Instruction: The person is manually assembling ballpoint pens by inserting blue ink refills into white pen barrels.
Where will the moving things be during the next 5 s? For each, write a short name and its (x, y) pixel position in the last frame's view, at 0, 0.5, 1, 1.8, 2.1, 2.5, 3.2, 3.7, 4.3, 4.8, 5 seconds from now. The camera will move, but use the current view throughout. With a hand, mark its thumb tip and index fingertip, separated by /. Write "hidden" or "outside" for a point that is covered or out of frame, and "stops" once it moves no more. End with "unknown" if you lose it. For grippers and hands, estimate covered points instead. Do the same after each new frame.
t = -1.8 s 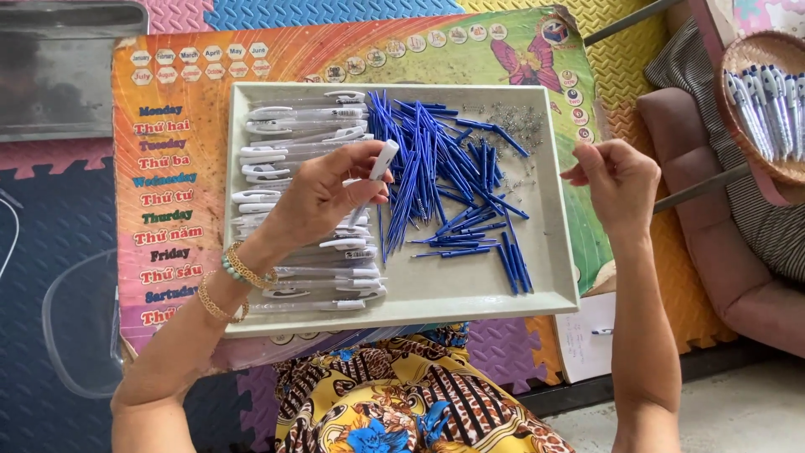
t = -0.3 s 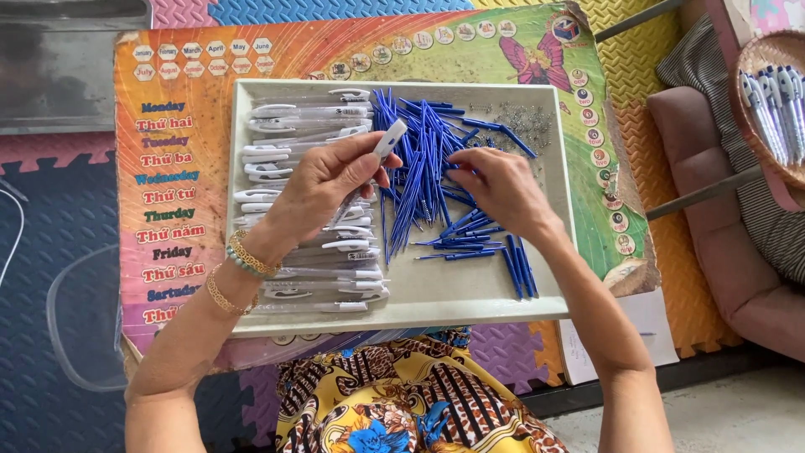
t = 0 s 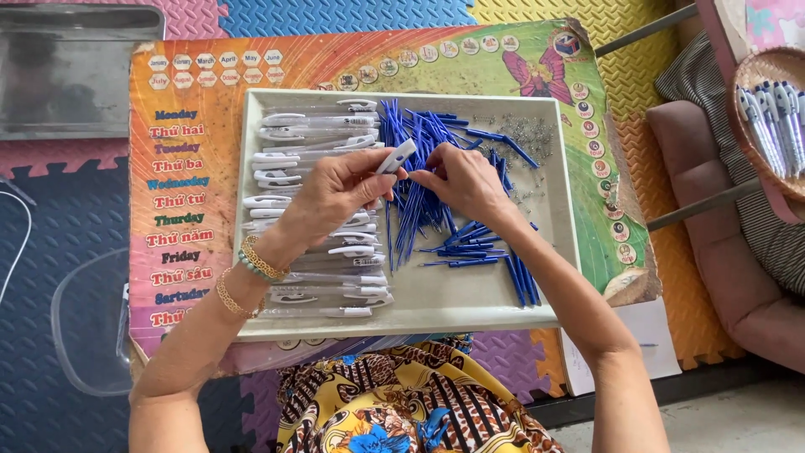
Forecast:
white pen barrel: (385, 167) (386, 166) (390, 169) (394, 172) (393, 170) (396, 173) (403, 180) (406, 183) (408, 178) (404, 171) (409, 176)
thin blue ink refill: hidden (442, 192) (499, 147) hidden hidden hidden hidden hidden hidden hidden hidden
short blue pen plunger tube: hidden hidden hidden (502, 178) (501, 165) (477, 154) (463, 151) (460, 164) (462, 157) (445, 151) (427, 153)
left hand: (388, 177)/(398, 147) (390, 177)/(400, 148) (399, 183)/(407, 146) (402, 181)/(410, 150) (400, 183)/(408, 151) (403, 185)/(411, 152) (408, 193)/(418, 159) (405, 199)/(415, 168) (410, 197)/(418, 165) (407, 193)/(415, 157) (407, 195)/(415, 159)
right hand: (416, 177)/(432, 167) (450, 169)/(447, 168) (577, 110)/(571, 110) (492, 187)/(498, 164) (499, 182)/(503, 167) (513, 133)/(504, 130) (498, 134)/(496, 137) (480, 154)/(478, 151) (468, 156)/(480, 140) (462, 172)/(451, 139) (458, 179)/(445, 152)

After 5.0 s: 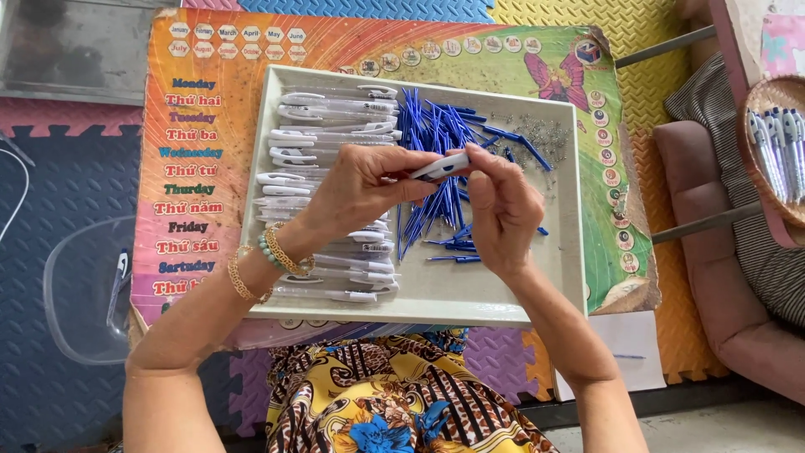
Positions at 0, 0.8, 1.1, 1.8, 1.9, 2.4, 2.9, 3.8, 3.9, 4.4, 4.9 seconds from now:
white pen barrel: (429, 171) (334, 176) (387, 193) (394, 201) (399, 196) (416, 192) (412, 180) (67, 252) (68, 261) hidden hidden
short blue pen plunger tube: (449, 149) (366, 153) (420, 173) (418, 188) (425, 182) (457, 158) (445, 153) (71, 225) (72, 235) hidden hidden
left hand: (424, 189)/(435, 155) (327, 193)/(345, 169) (380, 203)/(400, 179) (387, 206)/(405, 190) (391, 198)/(414, 187) (408, 210)/(428, 186) (406, 178)/(430, 181) (80, 253)/(59, 239) (87, 263)/(64, 247) (371, 185)/(380, 162) (418, 162)/(430, 144)
right hand: (479, 177)/(468, 149) (434, 181)/(436, 141) (410, 191)/(420, 155) (422, 192)/(411, 174) (427, 182)/(416, 171) (465, 151)/(451, 147) (452, 165)/(443, 142) (533, 203)/(537, 190) (533, 203)/(536, 190) (482, 204)/(482, 175) (455, 153)/(460, 156)

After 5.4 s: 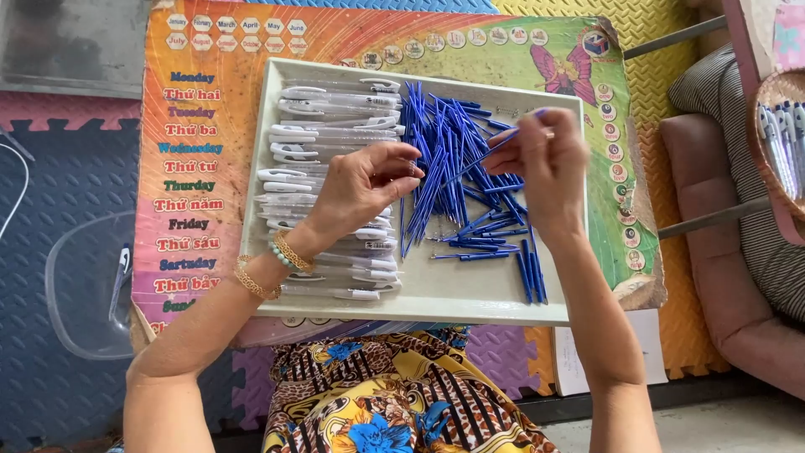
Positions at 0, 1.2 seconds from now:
thin blue ink refill: (493, 150) (477, 165)
left hand: (417, 184)/(421, 154) (428, 192)/(437, 164)
right hand: (533, 122)/(527, 123) (483, 165)/(493, 157)

